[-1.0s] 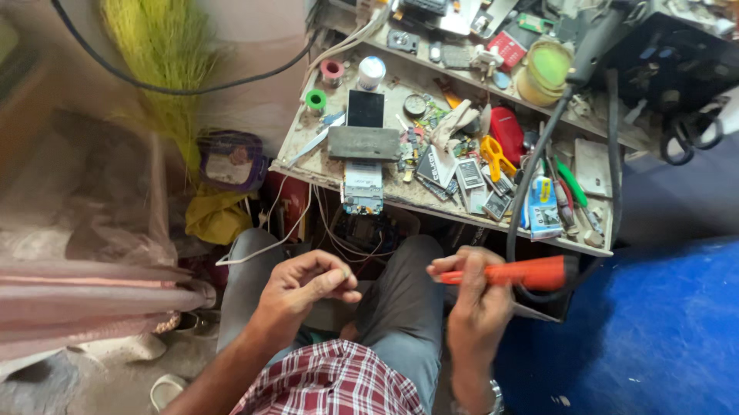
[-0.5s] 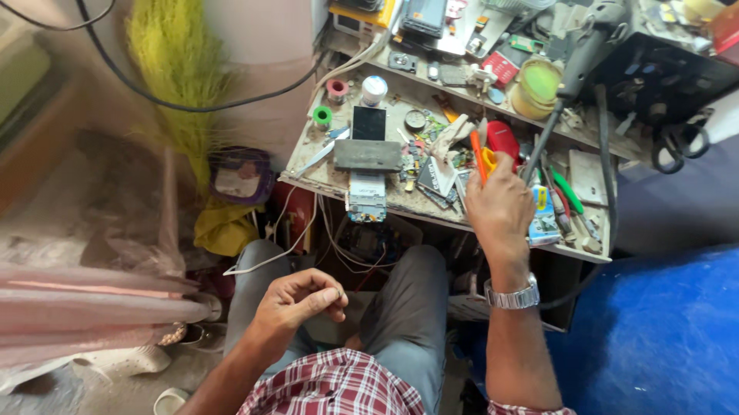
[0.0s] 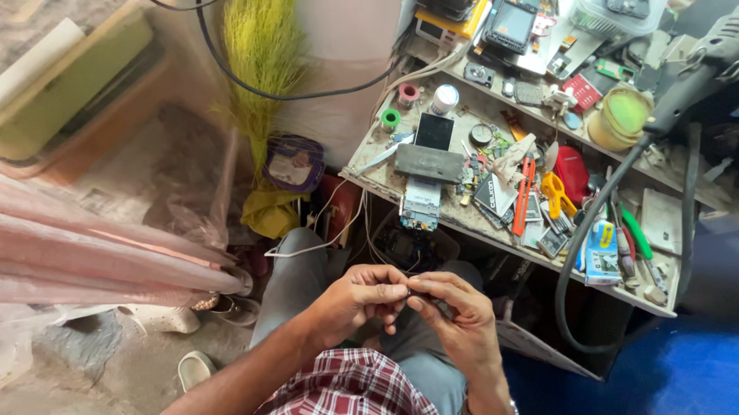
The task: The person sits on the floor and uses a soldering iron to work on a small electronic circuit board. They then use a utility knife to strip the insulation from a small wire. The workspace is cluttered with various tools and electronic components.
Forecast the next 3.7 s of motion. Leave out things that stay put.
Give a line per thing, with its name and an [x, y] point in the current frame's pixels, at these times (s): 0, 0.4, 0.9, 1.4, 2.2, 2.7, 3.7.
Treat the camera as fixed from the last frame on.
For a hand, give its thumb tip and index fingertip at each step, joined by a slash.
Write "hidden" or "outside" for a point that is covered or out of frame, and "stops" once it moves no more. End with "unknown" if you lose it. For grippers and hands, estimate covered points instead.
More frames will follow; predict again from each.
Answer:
tiny wire piece: [409, 290] [409, 285] [404, 279] [414, 221] stops
left hand: [397, 287]/[405, 294] [398, 285]/[409, 296] [395, 277]/[405, 288] [364, 262]/[375, 263] [306, 285]/[305, 281] stops
right hand: [408, 306]/[410, 286] [411, 295]/[416, 283] [405, 284]/[408, 275] [421, 227]/[423, 219] stops

